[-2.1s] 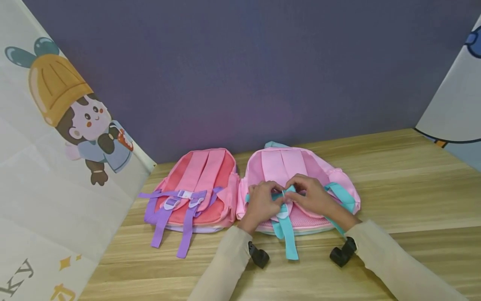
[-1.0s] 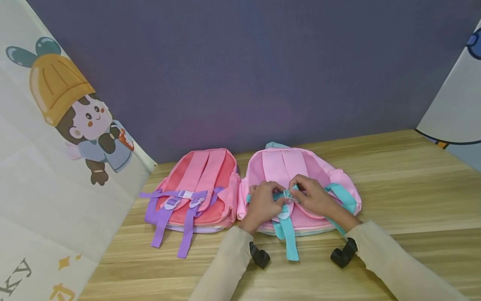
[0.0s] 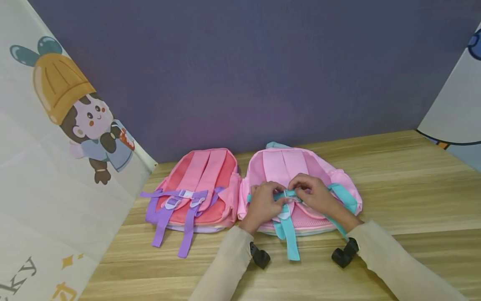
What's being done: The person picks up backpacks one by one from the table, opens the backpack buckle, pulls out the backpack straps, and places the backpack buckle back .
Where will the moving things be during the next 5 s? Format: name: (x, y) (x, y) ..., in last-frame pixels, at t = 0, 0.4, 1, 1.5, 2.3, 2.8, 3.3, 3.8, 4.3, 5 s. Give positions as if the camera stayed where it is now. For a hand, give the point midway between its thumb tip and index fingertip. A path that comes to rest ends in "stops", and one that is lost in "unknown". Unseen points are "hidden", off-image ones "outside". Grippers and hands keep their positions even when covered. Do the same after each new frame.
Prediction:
left hand: (290, 196) (289, 194) (290, 195) (290, 195) (290, 195) (290, 196) (289, 193) (283, 188) stops

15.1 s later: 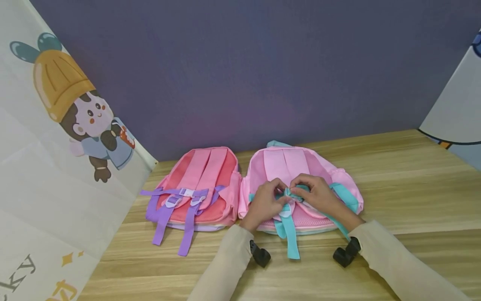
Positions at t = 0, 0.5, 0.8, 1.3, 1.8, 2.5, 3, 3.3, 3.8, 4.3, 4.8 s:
teal buckle strap of light pink backpack: (294, 191) (294, 192) (294, 192) (296, 191) (302, 190) (306, 183) (307, 186) (308, 186) (308, 192) (306, 192) (298, 194)
right hand: (294, 191) (296, 189) (297, 188) (299, 182) (305, 172) (326, 165) (336, 168) (338, 176) (337, 189) (333, 176) (302, 184)

